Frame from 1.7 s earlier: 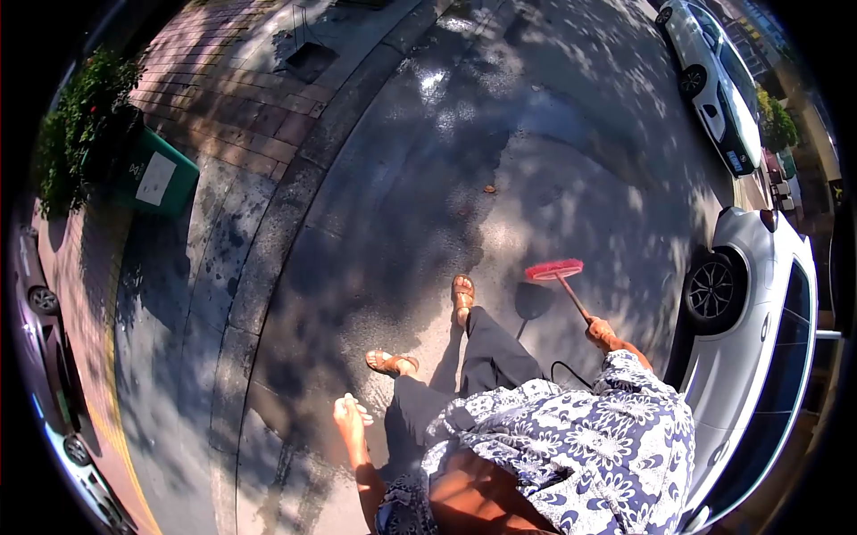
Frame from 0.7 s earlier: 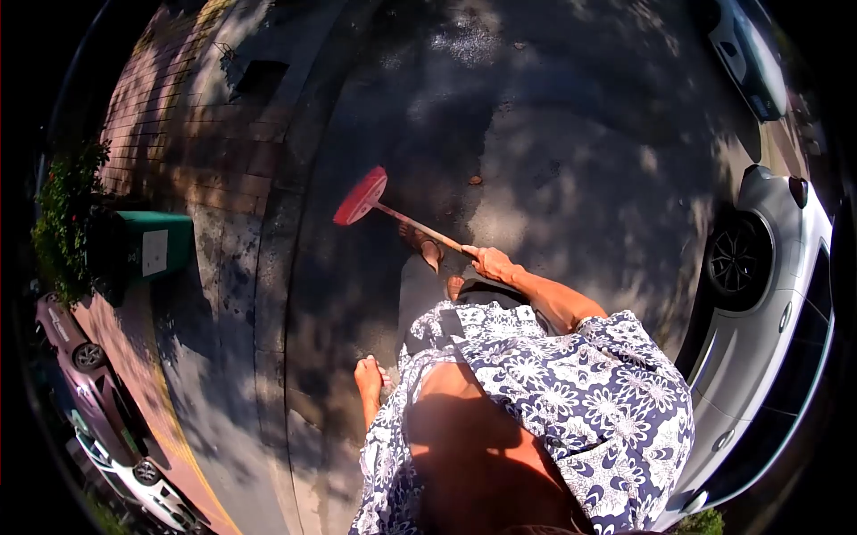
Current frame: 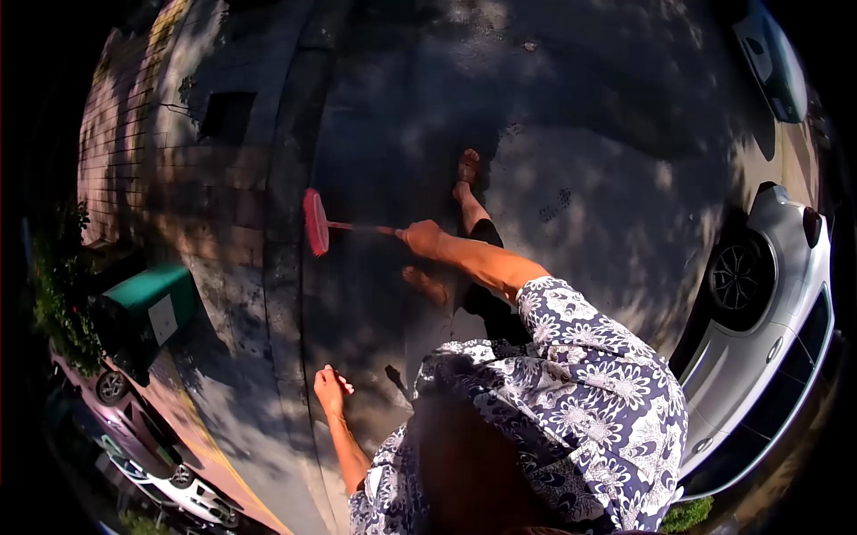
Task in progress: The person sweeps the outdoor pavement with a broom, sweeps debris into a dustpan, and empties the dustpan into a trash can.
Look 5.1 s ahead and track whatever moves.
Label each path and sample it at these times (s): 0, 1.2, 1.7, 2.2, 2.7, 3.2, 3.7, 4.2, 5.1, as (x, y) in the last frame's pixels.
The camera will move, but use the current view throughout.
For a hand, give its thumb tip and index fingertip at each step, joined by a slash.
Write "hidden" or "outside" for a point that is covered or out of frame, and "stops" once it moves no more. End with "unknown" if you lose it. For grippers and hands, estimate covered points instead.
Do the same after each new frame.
red broom with wooden handle: (348, 226) outside outside outside outside outside outside outside outside
left hand: (326, 365)/(335, 373) (410, 96)/(417, 108) outside outside outside outside outside outside outside
right hand: (403, 239)/(399, 235) outside outside outside outside outside outside outside outside

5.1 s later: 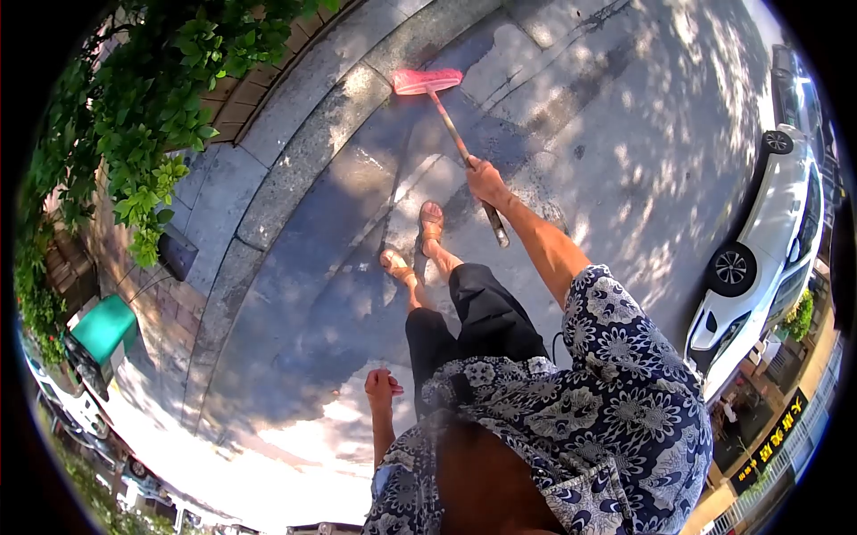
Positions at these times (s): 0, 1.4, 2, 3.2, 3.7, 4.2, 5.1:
red broom with wooden handle: (454, 134) (455, 151) (426, 219) (323, 292) (470, 187) (615, 261) (538, 197)
left hand: (384, 369)/(389, 373) (380, 374)/(386, 378) (374, 382)/(380, 383) (369, 396)/(374, 397) (437, 389)/(440, 393) (465, 341)/(467, 347) (458, 398)/(461, 400)
right hand: (469, 169)/(467, 156) (470, 188)/(467, 183) (459, 263)/(461, 248) (380, 290)/(356, 286) (538, 208)/(524, 196) (641, 306)/(637, 297) (585, 251)/(580, 238)

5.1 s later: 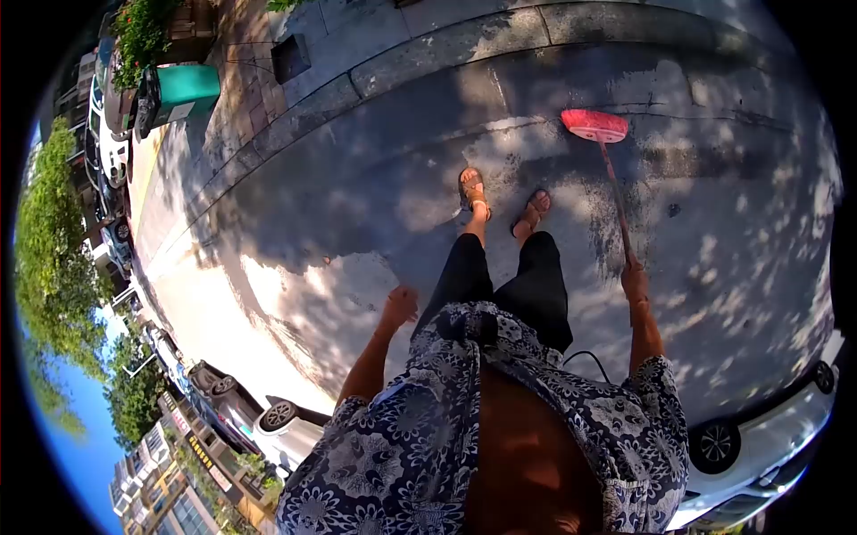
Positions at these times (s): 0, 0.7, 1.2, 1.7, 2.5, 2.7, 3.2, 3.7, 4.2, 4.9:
red broom with wooden handle: (613, 181) (599, 288) (381, 134) (271, 188) (223, 166) (231, 167) (259, 164) (267, 159) (265, 186) (275, 188)
left hand: (415, 290)/(415, 297) (416, 294)/(420, 302) (340, 207)/(351, 214) (290, 175)/(297, 175) (216, 154)/(219, 144) (228, 155)/(228, 145) (256, 169)/(255, 163) (255, 167)/(254, 161) (254, 188)/(251, 182) (264, 190)/(260, 183)
right hand: (625, 263)/(628, 248) (620, 331)/(618, 338) (431, 175)/(444, 164) (274, 189)/(290, 188) (233, 160)/(240, 157) (243, 159)/(249, 155) (275, 160)/(283, 158) (291, 157)/(296, 150) (278, 182)/(285, 179) (286, 184)/(294, 180)

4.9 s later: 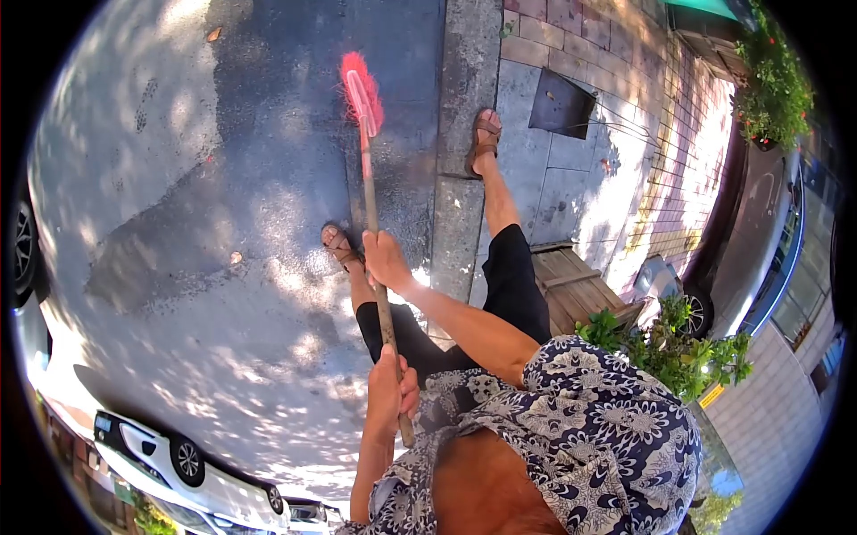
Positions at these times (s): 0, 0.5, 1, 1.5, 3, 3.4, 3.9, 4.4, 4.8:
red broom with wooden handle: (371, 207) (295, 228) (310, 201) (228, 321) (130, 361) (295, 201) (682, 249) (616, 263) (587, 267)
left hand: (384, 346)/(404, 368) (296, 333)/(310, 348) (320, 290)/(337, 304) (258, 379)/(272, 385) (253, 410)/(262, 382) (400, 351)/(422, 357) (594, 259)/(574, 268) (656, 167)/(644, 182) (646, 137)/(636, 143)
right hand: (367, 233)/(371, 255) (295, 251)/(300, 254) (319, 223)/(325, 227) (248, 349)/(255, 352) (217, 367)/(215, 359) (346, 290)/(351, 289) (653, 269)/(648, 270) (600, 284)/(598, 290) (572, 298)/(570, 300)

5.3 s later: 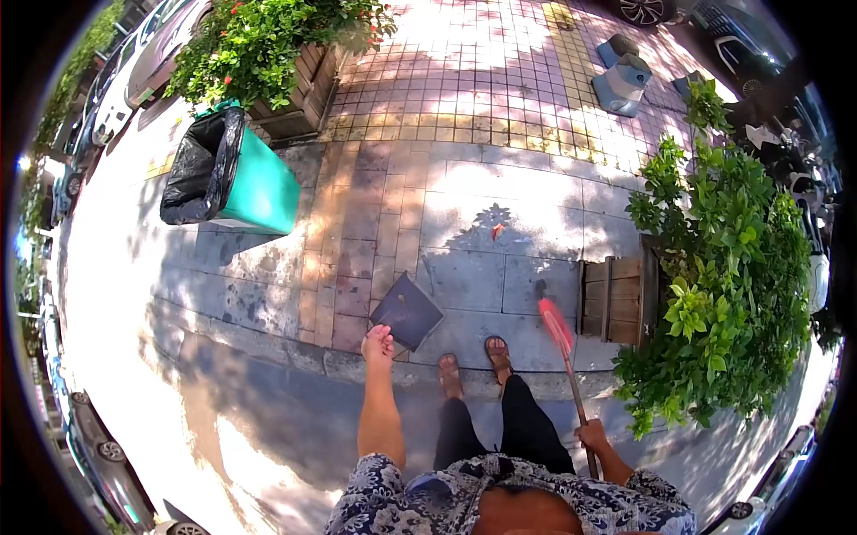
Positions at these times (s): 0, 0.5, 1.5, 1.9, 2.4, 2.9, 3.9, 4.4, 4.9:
red broom with wooden handle: (572, 374) (564, 318) (566, 217) (555, 134) (535, 81) (503, 27) (420, 37) (401, 31) (400, 42)
dark metal dustpan with wire handle: (406, 312) (367, 391) (370, 382) (351, 268) (377, 161) (386, 147) (396, 133) stops
left hand: (379, 328)/(381, 326) (355, 437)/(360, 439) (329, 400)/(335, 411) (314, 243)/(313, 253) (345, 105)/(344, 114) (365, 84)/(360, 93) (381, 76)/(378, 83) (375, 80)/(372, 87) (367, 71)/(365, 78)
right hand: (575, 431)/(579, 435) (586, 368)/(590, 373) (578, 259)/(581, 265) (569, 163)/(574, 172) (542, 86)/(543, 93) (512, 31)/(513, 36) (436, 35)/(433, 38) (415, 30)/(414, 31) (404, 42)/(403, 43)

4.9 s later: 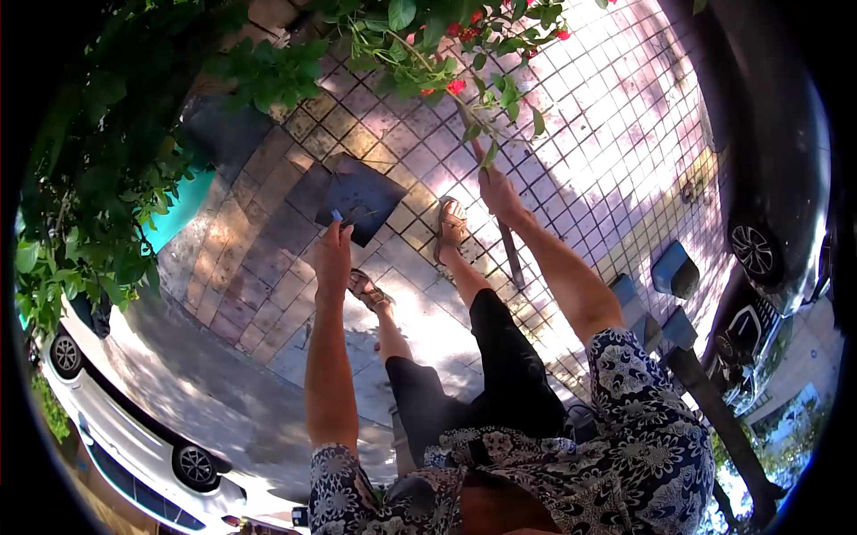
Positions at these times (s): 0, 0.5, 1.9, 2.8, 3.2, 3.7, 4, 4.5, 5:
red broom with wooden handle: (478, 150) (443, 244) (484, 316) (497, 342) (490, 339) (470, 311) (457, 337) (331, 419) (191, 514)
dark metal dustpan with wire handle: (359, 199) (355, 212) (255, 356) hidden hidden hidden hidden hidden hidden
left hand: (349, 226)/(341, 220) (349, 233)/(340, 227) (246, 393)/(249, 390) (106, 495)/(111, 496) (110, 457)/(114, 460) (117, 470)/(122, 471) (111, 470)/(115, 470) (94, 481)/(99, 480) (105, 487)/(111, 488)
right hand: (482, 170)/(483, 153) (504, 334)/(496, 314) (519, 354)/(515, 358) (512, 359)/(514, 376) (508, 367)/(510, 377) (495, 340)/(499, 351) (481, 367)/(486, 373) (453, 474)/(437, 441) outside

